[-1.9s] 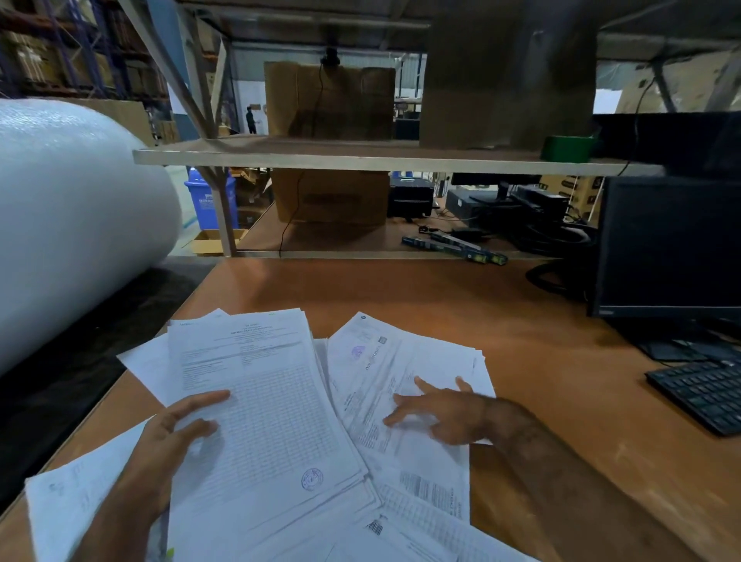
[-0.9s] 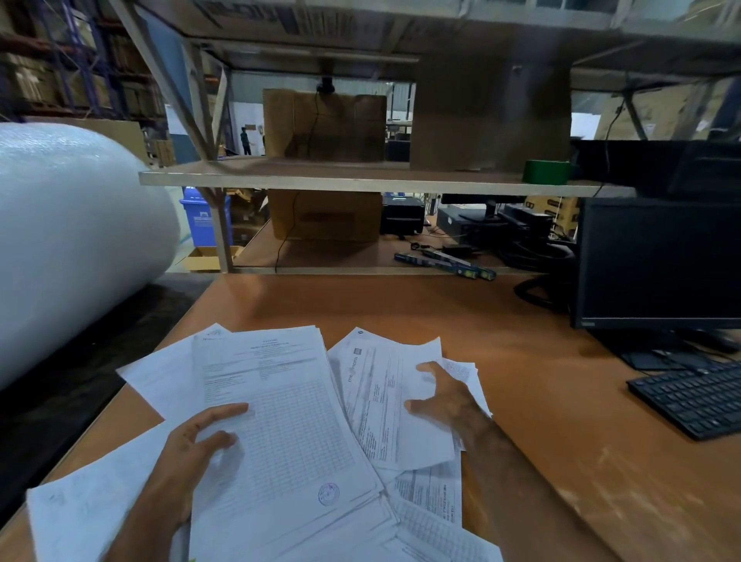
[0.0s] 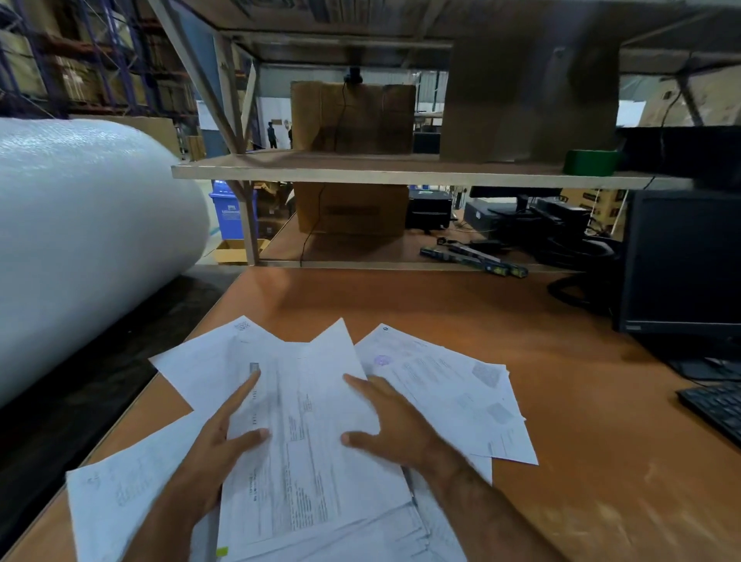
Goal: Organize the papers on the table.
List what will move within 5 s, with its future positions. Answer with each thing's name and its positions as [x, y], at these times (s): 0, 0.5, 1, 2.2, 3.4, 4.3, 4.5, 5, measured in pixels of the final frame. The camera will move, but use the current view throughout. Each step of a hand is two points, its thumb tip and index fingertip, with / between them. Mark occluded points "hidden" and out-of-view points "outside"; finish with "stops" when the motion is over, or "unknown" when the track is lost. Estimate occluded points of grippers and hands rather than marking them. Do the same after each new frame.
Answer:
stack of white printed papers: [310, 469] [300, 450] [302, 446] [303, 436] [322, 447] [233, 458] [217, 450] [225, 448]
printed form with dark logo: [315, 435] [297, 432] [300, 431] [300, 428] [319, 434] hidden hidden hidden
invoice sheet with QR code: [446, 400] [448, 417] [462, 412] [457, 417] [457, 357] [225, 441] [210, 433] [211, 429]
printed form with dark logo: hidden hidden hidden hidden hidden [334, 394] [334, 394] [346, 382]
left hand: [273, 424]/[264, 376] [251, 430]/[266, 403] [252, 430]/[268, 405] [255, 429]/[270, 409] [272, 433]/[291, 405] [188, 440]/[196, 401] [170, 441]/[177, 399] [179, 435]/[180, 396]
right hand: [341, 431]/[347, 370] [422, 413]/[468, 390] [443, 396]/[483, 404] [482, 399]/[456, 388] [485, 324]/[482, 302] [350, 454]/[366, 406] [384, 440]/[386, 406] [334, 410]/[382, 361]

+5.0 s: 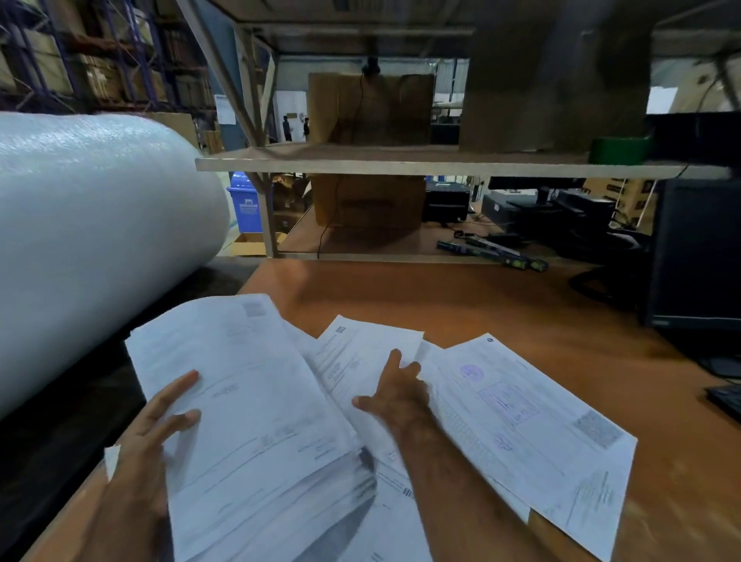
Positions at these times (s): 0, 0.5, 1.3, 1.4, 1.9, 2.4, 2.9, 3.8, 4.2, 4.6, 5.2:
stack of white printed papers: [249, 431] [296, 426] [307, 440] [314, 438] [313, 425] [303, 413] [308, 412] [293, 423] [294, 426] [318, 426] [296, 408]
invoice sheet with QR code: [237, 411] [292, 415] hidden hidden hidden hidden hidden hidden hidden hidden hidden
printed form with dark logo: [365, 371] [426, 314] [364, 418] [341, 407] [309, 408] [299, 397] [305, 401] [269, 422] [266, 425] hidden hidden
invoice with barcode and QR code: hidden [397, 405] [404, 405] [405, 405] [409, 405] [412, 313] [487, 377] [340, 390] [351, 384] [328, 398] [289, 384]
left hand: [206, 416]/[206, 380] [253, 416]/[267, 384] [281, 393]/[281, 365] [285, 392]/[275, 358] [264, 409]/[283, 394] [257, 406]/[274, 391] [258, 406]/[280, 389] [260, 410]/[276, 370] [260, 412]/[274, 374] [254, 375]/[260, 354] [253, 396]/[258, 356]
right hand: [353, 398]/[400, 352] [454, 326]/[436, 302] [394, 406]/[393, 358] [372, 406]/[373, 355] [430, 398]/[456, 391] [477, 313]/[493, 305] [533, 326]/[522, 322] [318, 335]/[331, 287] [383, 369]/[394, 335] [387, 378]/[364, 365] [399, 391]/[411, 359]

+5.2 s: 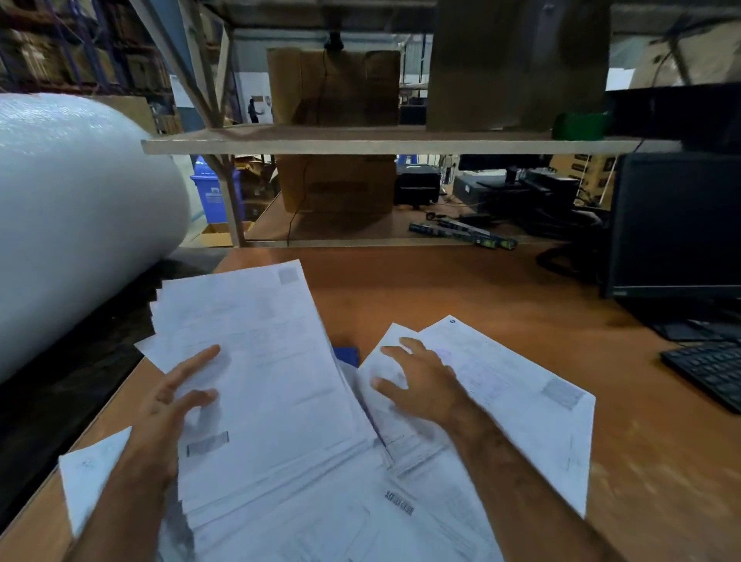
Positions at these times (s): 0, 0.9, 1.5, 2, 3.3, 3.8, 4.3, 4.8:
stack of white printed papers: [266, 400] [314, 413] [312, 411] [318, 419] [305, 415] [300, 421] [309, 423] [292, 411]
invoice with barcode and QR code: [257, 377] [305, 390] [303, 393] hidden hidden hidden hidden hidden
sheet with purple stamps: [515, 400] [462, 396] [389, 336] [341, 417] [301, 393] hidden hidden hidden
sheet with printed table: hidden hidden [494, 385] [459, 396] [357, 343] [310, 384] [310, 411] [289, 396]
sheet with printed table: hidden [467, 484] [467, 484] [467, 484] [467, 484] [476, 507] [484, 529] [442, 449]
left hand: [219, 391]/[222, 349] [266, 404]/[279, 374] [263, 380]/[270, 364] [270, 401]/[283, 370] [257, 394]/[280, 378] [250, 373]/[263, 359] [256, 393]/[259, 349] [231, 393]/[225, 340]
right hand: [372, 376]/[384, 343] [472, 377]/[474, 358] [394, 350]/[400, 315] [437, 397]/[458, 350] [340, 347]/[333, 347] [289, 435]/[297, 389] [415, 425]/[424, 391] [432, 363]/[451, 358]

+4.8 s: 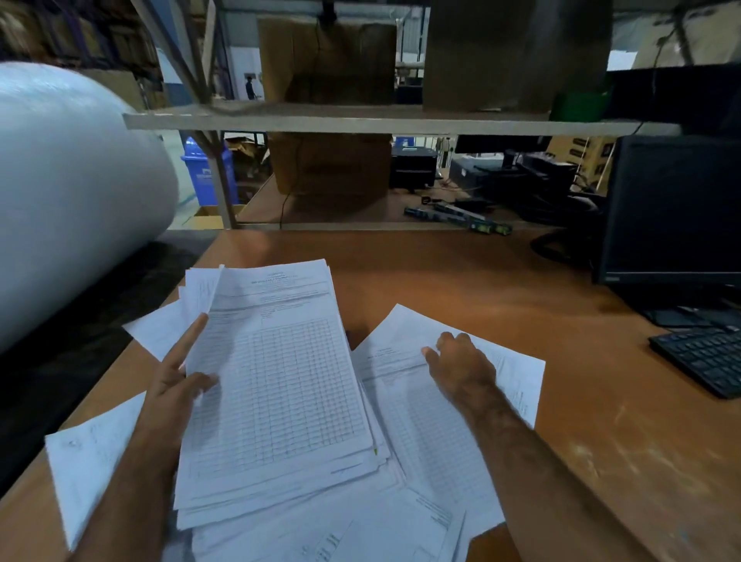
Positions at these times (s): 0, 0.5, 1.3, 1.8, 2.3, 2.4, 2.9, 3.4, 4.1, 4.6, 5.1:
stack of white printed papers: [280, 392] [285, 403] [296, 404] [293, 399] [203, 335] [173, 327] [240, 416] [279, 414] [287, 412] stops
sheet with printed table: [276, 377] [280, 386] [289, 386] hidden hidden hidden hidden hidden hidden hidden hidden
sheet with printed table: [428, 429] [430, 417] [429, 347] [329, 350] [167, 319] [139, 314] [203, 390] [260, 385] hidden hidden hidden
printed form with barcode: [359, 527] [359, 527] [359, 527] [359, 527] [359, 527] [307, 529] [403, 435] [387, 282] [277, 394] stops
stamped sheet with printed table: [475, 357] [475, 357] [475, 357] [475, 357] [475, 357] [475, 357] [475, 357] [475, 357] [499, 384] [468, 379] [492, 401]
left hand: [218, 375]/[211, 321] [228, 389]/[247, 361] [236, 385]/[258, 359] [233, 329]/[244, 315] [156, 339]/[148, 299] [134, 334]/[121, 289] [187, 391]/[197, 353] [236, 387]/[246, 358] [235, 387]/[250, 363] stops
right hand: [421, 346]/[440, 340] [408, 395]/[411, 339] [455, 326]/[440, 289] [337, 366]/[358, 309] [308, 495]/[345, 372] [308, 523]/[333, 401] [412, 381]/[393, 372] [407, 300]/[407, 274] [406, 378]/[424, 350] [388, 399]/[392, 366] [415, 378]/[430, 361]

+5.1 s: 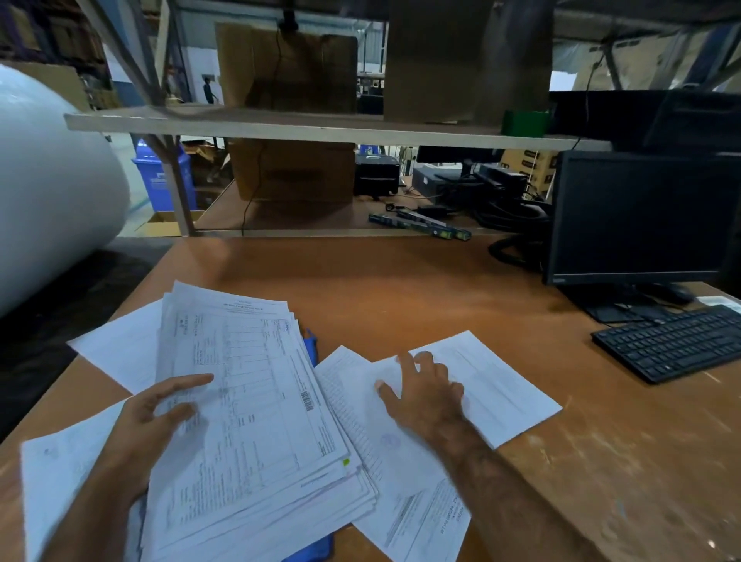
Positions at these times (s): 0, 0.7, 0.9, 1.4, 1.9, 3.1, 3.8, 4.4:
stack of white printed papers: [252, 423] [254, 426] [254, 421] [242, 435] [251, 437] [248, 416] stops
printed form with barcode: [241, 408] [240, 409] [241, 404] [221, 420] hidden hidden hidden hidden
stamped sheet with printed table: [452, 400] [390, 403] [391, 410] [352, 376] [242, 414] hidden hidden hidden
stamped sheet with printed table: [405, 492] [405, 492] [405, 492] [405, 492] [364, 460] [236, 405] stops
sheet with printed table: hidden hidden hidden hidden [477, 433] [477, 433] [396, 391] [385, 329]
left hand: [197, 403]/[213, 382] [196, 403]/[212, 385] [201, 403]/[215, 384] [201, 387]/[208, 366] [196, 405]/[208, 374] [192, 404]/[204, 380] [196, 407]/[206, 381] [195, 407]/[210, 377]
right hand: [381, 382]/[395, 365] [404, 384]/[404, 350] [400, 407]/[394, 328] [380, 334]/[382, 339] [331, 372]/[342, 352] [339, 369]/[338, 341] [393, 378]/[410, 343] [411, 300]/[400, 278]

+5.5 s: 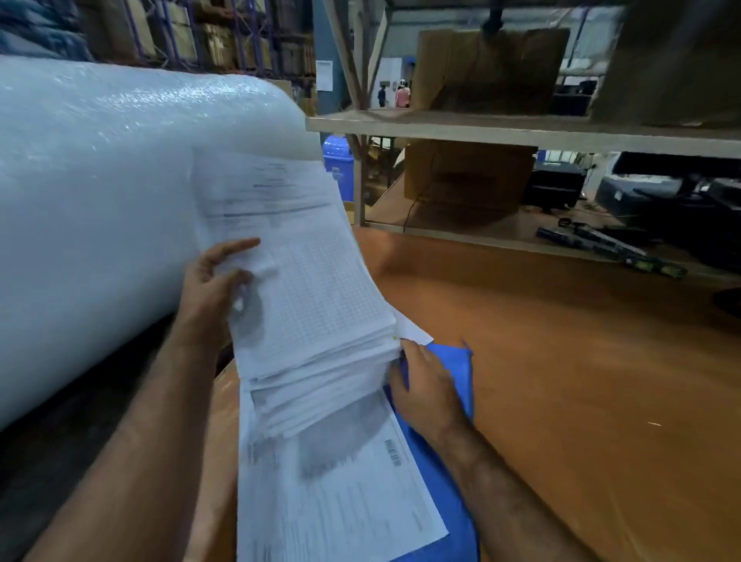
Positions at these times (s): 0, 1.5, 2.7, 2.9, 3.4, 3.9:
stack of white printed papers: [303, 284] [409, 421] [394, 404] [390, 397] [397, 424] [402, 444]
sheet with printed table: [295, 264] [416, 411] hidden hidden hidden hidden
printed form with barcode: [336, 481] [497, 338] [394, 398] [389, 394] [397, 427] [401, 432]
invoice sheet with QR code: [411, 330] [411, 330] [332, 316] [341, 312] [477, 332] [538, 481]
left hand: [251, 283]/[259, 248] [375, 359]/[385, 349] [359, 397]/[383, 373] [355, 398]/[383, 373] [353, 399]/[382, 378] [360, 401]/[386, 374]
right hand: [395, 366]/[394, 357] [501, 381]/[507, 342] [361, 324]/[391, 311] [398, 306]/[404, 306] [520, 340]/[511, 333] [534, 371]/[516, 371]

